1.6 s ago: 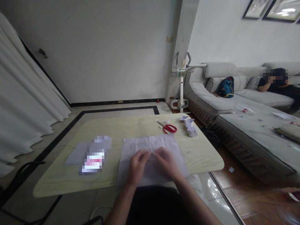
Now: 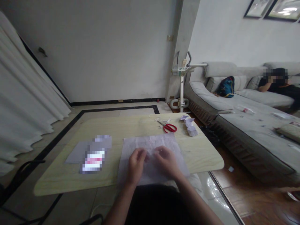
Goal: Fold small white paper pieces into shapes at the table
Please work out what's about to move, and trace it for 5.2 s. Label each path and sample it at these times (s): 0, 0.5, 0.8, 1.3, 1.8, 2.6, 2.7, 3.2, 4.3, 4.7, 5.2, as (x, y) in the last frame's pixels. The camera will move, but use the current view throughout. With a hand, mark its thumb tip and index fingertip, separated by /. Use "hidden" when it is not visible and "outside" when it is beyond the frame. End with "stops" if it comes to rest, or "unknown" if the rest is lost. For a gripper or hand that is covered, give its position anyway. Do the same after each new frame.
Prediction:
small folded white paper piece: (150, 154) (150, 153) (151, 152) (151, 153) (151, 153) (154, 154) (154, 153) (155, 153) (155, 153) (156, 152) (155, 150)
left hand: (146, 150)/(146, 152) (145, 151)/(145, 152) (149, 152)/(149, 152) (150, 153)/(149, 158) (151, 154)/(150, 158) (151, 155)/(151, 157) (152, 156)/(152, 158) (154, 157)/(155, 161) (153, 156)/(153, 163) (154, 157)/(154, 151) (153, 155)/(154, 151)
right hand: (155, 154)/(155, 153) (155, 152)/(156, 155) (157, 151)/(157, 154) (154, 154)/(154, 153) (154, 155)/(154, 156) (154, 156)/(158, 160) (155, 155)/(158, 159) (156, 153)/(160, 159) (156, 155)/(159, 160) (156, 153)/(159, 159) (156, 153)/(156, 157)

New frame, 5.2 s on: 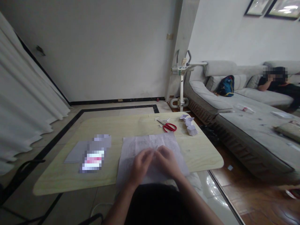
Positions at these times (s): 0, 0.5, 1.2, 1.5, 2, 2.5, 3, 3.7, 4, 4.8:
small folded white paper piece: (155, 149) (155, 150) (154, 150) (154, 150) (155, 149) (156, 150) (155, 151) (152, 153) (151, 153) (154, 153)
left hand: (153, 154)/(154, 150) (151, 153)/(154, 150) (150, 153)/(153, 150) (151, 153)/(152, 149) (152, 153)/(152, 150) (154, 154)/(155, 155) (154, 154)/(153, 156) (154, 155)/(153, 159) (152, 153)/(150, 157) (152, 153)/(151, 160)

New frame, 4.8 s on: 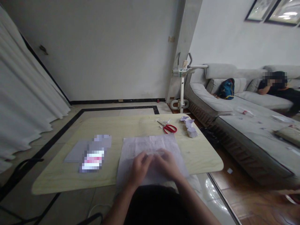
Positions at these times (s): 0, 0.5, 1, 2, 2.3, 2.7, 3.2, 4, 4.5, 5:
left hand: (152, 155)/(151, 161) (151, 154)/(151, 162) (150, 154)/(149, 163) (154, 155)/(154, 153) stops
right hand: (155, 154)/(154, 158) (157, 154)/(157, 160) (158, 151)/(158, 162) (156, 153)/(155, 155) (156, 153)/(156, 157) (157, 154)/(154, 156) (154, 153)/(152, 151) (155, 153)/(153, 151) (156, 153)/(152, 154) (156, 153)/(154, 154)

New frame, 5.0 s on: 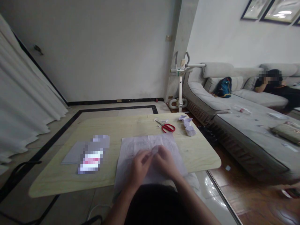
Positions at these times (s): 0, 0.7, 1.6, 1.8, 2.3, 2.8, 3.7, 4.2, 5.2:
small folded white paper piece: (154, 150) (154, 150) (153, 151) (153, 151) (153, 152) (152, 153) (150, 156) stops
white origami cube shape: (190, 131) (190, 131) (190, 131) (190, 131) (190, 131) (190, 131) (190, 131) (190, 130) (133, 151)
left hand: (153, 156)/(154, 153) (151, 155)/(152, 153) (147, 156)/(150, 156) (147, 156)/(150, 156) (148, 156)/(151, 156) (146, 153)/(150, 151) (146, 152)/(147, 151) (145, 152)/(146, 150) (130, 150)/(135, 148)
right hand: (154, 153)/(153, 154) (155, 155)/(154, 154) (156, 155)/(155, 156) (155, 154)/(154, 154) (154, 155)/(153, 152) (154, 155)/(152, 156) (183, 142)/(182, 139) (187, 133)/(193, 131) (155, 157)/(151, 147)

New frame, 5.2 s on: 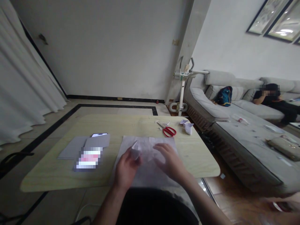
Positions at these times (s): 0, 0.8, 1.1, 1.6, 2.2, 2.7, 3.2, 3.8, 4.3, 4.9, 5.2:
white origami cube shape: (135, 152) (140, 157) (144, 159) (146, 159) (146, 158) (148, 161) (148, 159) (148, 159) (149, 160) (148, 163) (142, 159)
left hand: (131, 150)/(136, 148) (134, 153)/(141, 146) (139, 154)/(144, 147) (142, 155)/(146, 148) (147, 162)/(150, 150) (151, 165)/(153, 155) (148, 159)/(148, 149) (149, 162)/(148, 150) (150, 164)/(150, 151) (149, 166)/(148, 153) (143, 163)/(141, 150)
right hand: (156, 159)/(152, 149) (154, 156)/(151, 149) (152, 157)/(147, 150) (152, 157)/(148, 154) (150, 163)/(148, 160) (153, 165)/(150, 164) (151, 168)/(152, 157) (152, 169)/(150, 156) (154, 168)/(150, 156) (152, 166)/(150, 159) (159, 157)/(157, 154)

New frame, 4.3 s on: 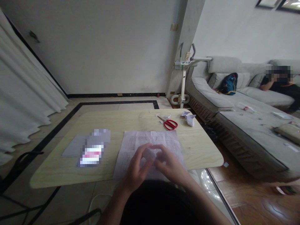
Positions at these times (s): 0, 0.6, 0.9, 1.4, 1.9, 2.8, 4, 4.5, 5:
small folded white paper piece: hidden hidden (155, 148) (151, 152) (150, 150) (154, 147) (153, 150) stops
white origami cube shape: (149, 154) (148, 157) (142, 154) (138, 151) (139, 152) (144, 150) (145, 152) (147, 153) (148, 153)
left hand: (151, 158)/(150, 145) (150, 160)/(148, 147) (143, 157)/(141, 145) (136, 148)/(136, 141) (138, 151)/(137, 142) (149, 153)/(142, 146) (150, 153)/(143, 147) (148, 153)/(149, 147) (150, 154)/(152, 147)
right hand: (155, 162)/(151, 150) (152, 160)/(150, 153) (160, 151)/(157, 148) (156, 153)/(153, 151) (156, 150)/(152, 149) (156, 146)/(156, 149) (154, 149)/(153, 151) (157, 153)/(155, 154) (156, 154)/(153, 154)

